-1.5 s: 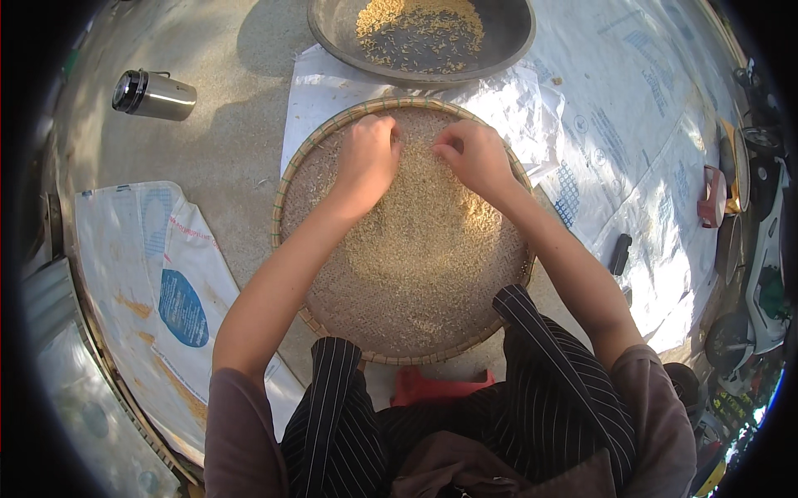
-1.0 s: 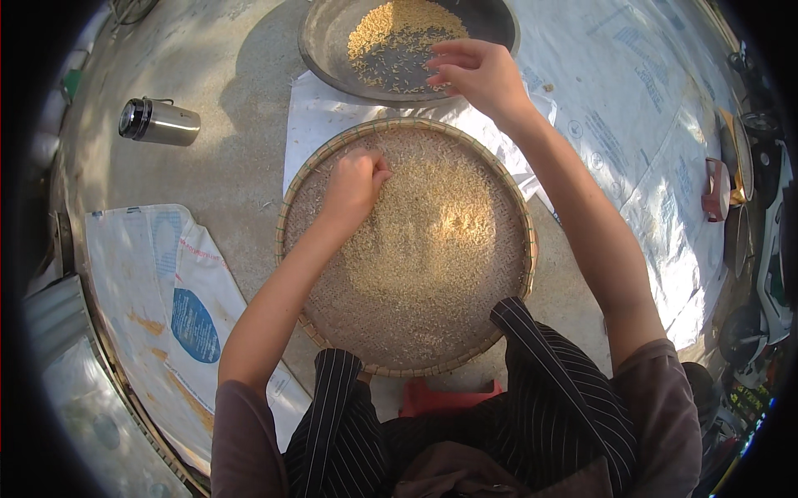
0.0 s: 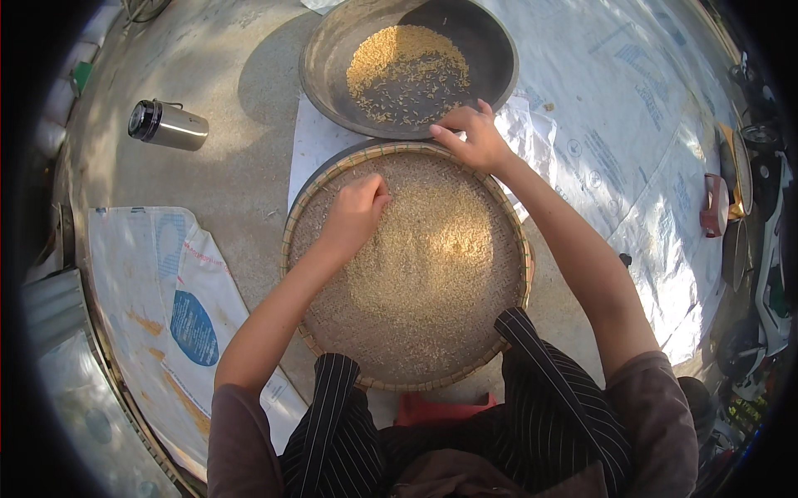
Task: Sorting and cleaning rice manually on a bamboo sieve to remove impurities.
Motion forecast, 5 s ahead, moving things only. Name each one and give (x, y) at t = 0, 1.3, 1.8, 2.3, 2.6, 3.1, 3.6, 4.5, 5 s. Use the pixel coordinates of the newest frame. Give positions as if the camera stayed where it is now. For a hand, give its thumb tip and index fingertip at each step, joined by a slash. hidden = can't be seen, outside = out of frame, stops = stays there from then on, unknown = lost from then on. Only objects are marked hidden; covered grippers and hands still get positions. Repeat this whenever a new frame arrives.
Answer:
left hand: (387, 197)/(380, 194) (415, 199)/(410, 196) (415, 173)/(418, 155) (450, 205)/(450, 197) (450, 203)/(445, 197) (389, 132)/(390, 108) (384, 209)/(380, 193) (402, 201)/(396, 200) (409, 164)/(409, 150)
right hand: (430, 136)/(439, 133) (438, 101)/(443, 79) (465, 203)/(458, 199) (461, 201)/(463, 200) (465, 195)/(469, 194) (463, 200)/(463, 199) (437, 207)/(439, 200) (451, 206)/(452, 199) (435, 225)/(435, 218)

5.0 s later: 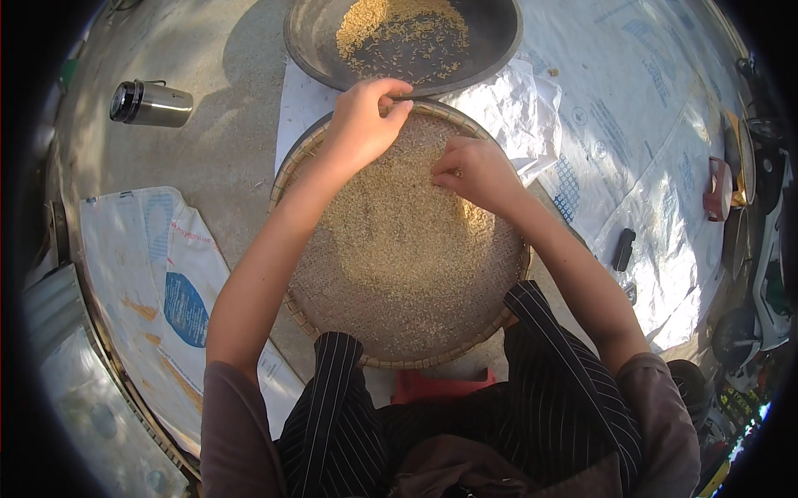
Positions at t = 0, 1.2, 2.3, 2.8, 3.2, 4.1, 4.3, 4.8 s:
left hand: (407, 104)/(406, 87) (424, 105)/(415, 77) (426, 149)/(424, 139) (420, 151)/(417, 145) (419, 153)/(418, 141) (437, 140)/(435, 136) (435, 141)/(430, 140) (399, 61)/(398, 46)
right hand: (440, 182)/(440, 174) (461, 193)/(459, 180) (452, 74)/(453, 55) (441, 155)/(446, 144) (443, 154)/(446, 151) (464, 45)/(461, 26) (458, 44)/(455, 23) (479, 143)/(472, 131)

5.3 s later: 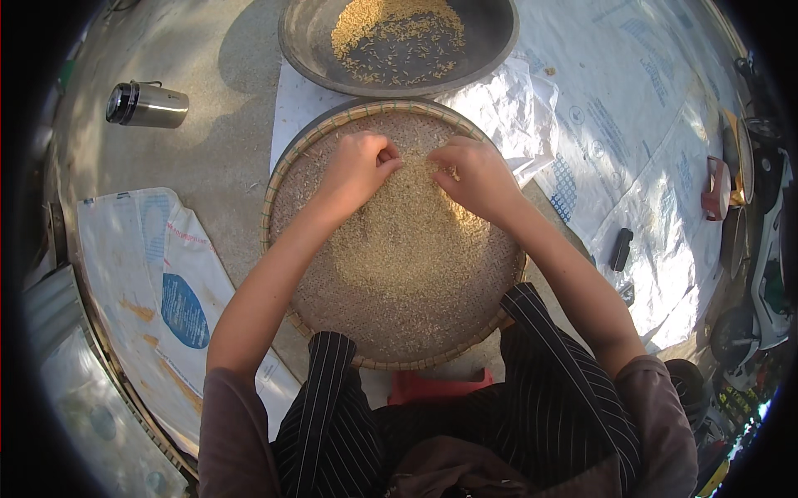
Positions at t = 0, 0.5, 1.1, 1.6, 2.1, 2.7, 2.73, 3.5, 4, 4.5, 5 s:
left hand: (396, 164)/(391, 154) (380, 161)/(376, 157) (375, 175)/(372, 161) (379, 174)/(374, 169) (394, 90)/(383, 73) (407, 181)/(403, 175) (405, 180)/(400, 175) (433, 214)/(429, 197) (427, 207)/(428, 196) (405, 100)/(402, 72) (388, 115)/(388, 101)
right hand: (438, 176)/(435, 160) (441, 178)/(438, 162) (433, 180)/(430, 164) (429, 193)/(429, 170) (428, 176)/(428, 175) (440, 92)/(434, 71) (440, 109)/(433, 92) (462, 174)/(461, 169) (453, 88)/(464, 47) (465, 208)/(465, 203) (462, 202)/(463, 201)

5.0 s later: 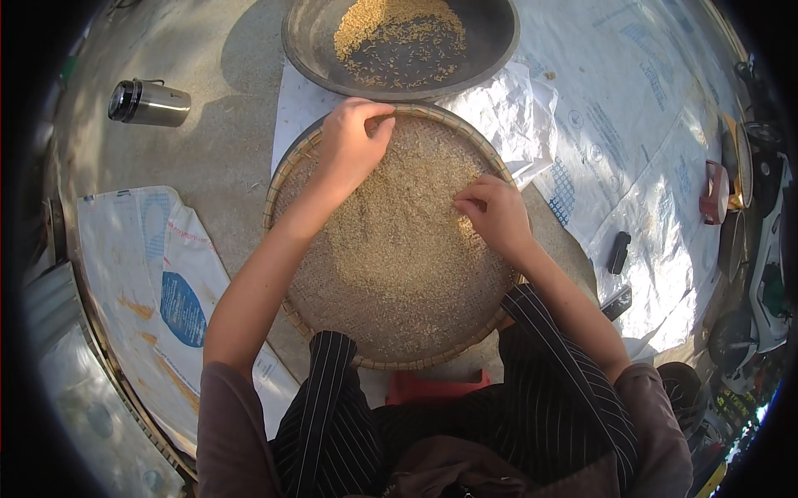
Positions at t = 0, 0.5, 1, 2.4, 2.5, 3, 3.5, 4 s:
left hand: (391, 121)/(390, 107) (358, 184)/(359, 168) (350, 194)/(352, 179) (313, 109)/(306, 75) (328, 138)/(326, 106) (347, 201)/(345, 189) (347, 207)/(337, 198) (330, 203)/(325, 199)
right hand: (459, 204)/(461, 203) (452, 209)/(450, 206) (443, 216)/(443, 214) (389, 130)/(395, 91) (401, 157)/(406, 124) (399, 185)/(401, 161) (385, 206)/(378, 192) (366, 203)/(365, 202)

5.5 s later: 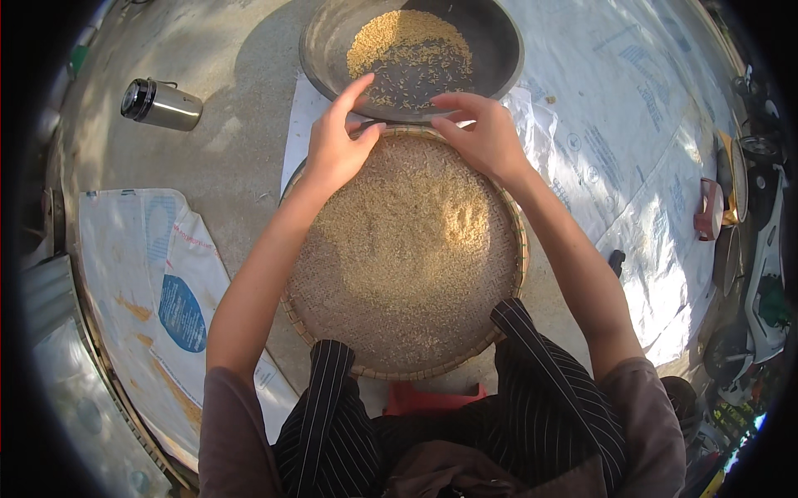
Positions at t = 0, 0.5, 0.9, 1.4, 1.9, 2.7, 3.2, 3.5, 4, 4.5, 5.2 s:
left hand: (381, 110)/(379, 100) (403, 184)/(402, 176) (402, 188)/(399, 181) (408, 184)/(402, 182) (422, 119)/(421, 96) (441, 240)/(440, 234) (420, 155)/(416, 138) (450, 216)/(454, 206) (452, 240)/(453, 232) (450, 237)/(450, 232) (456, 134)/(455, 110)
right hand: (435, 122)/(438, 103) (458, 177)/(457, 163) (452, 189)/(450, 177) (477, 197)/(475, 184) (447, 236)/(444, 226) (471, 184)/(469, 181) (452, 185)/(449, 170) (467, 248)/(463, 238) (468, 242)/(467, 237) (484, 205)/(482, 201) (488, 215)/(485, 208)

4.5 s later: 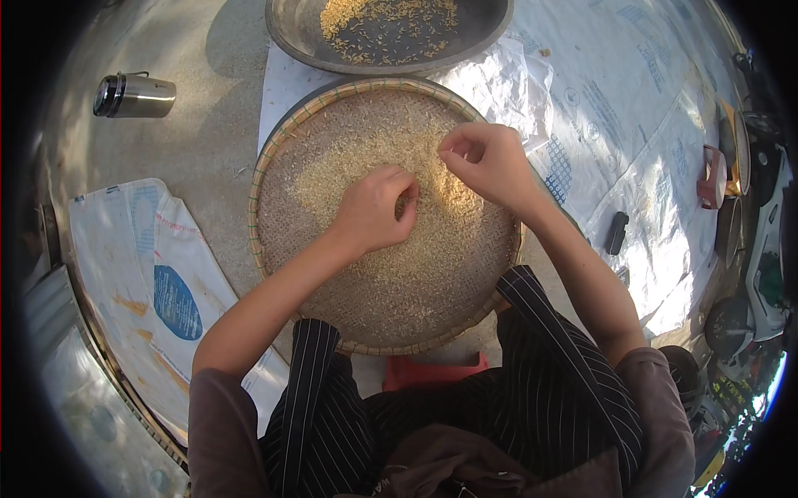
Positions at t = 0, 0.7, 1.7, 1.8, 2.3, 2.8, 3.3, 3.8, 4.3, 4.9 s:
left hand: (408, 204)/(407, 196) (396, 61)/(390, 30) (488, 189)/(484, 180) (486, 190)/(481, 181) (481, 141)/(477, 134) (487, 137)/(488, 125) (484, 194)/(484, 184) (493, 184)/(489, 178) (466, 118)/(462, 111) (294, 145)/(299, 127)
right hand: (447, 156)/(445, 151) (455, 168)/(452, 161) (503, 196)/(502, 190) (502, 194)/(502, 190) (515, 167)/(514, 165) (506, 44)/(509, 13) (517, 164)/(516, 148) (524, 179)/(520, 169) (502, 188)/(502, 185) (482, 235)/(483, 234)

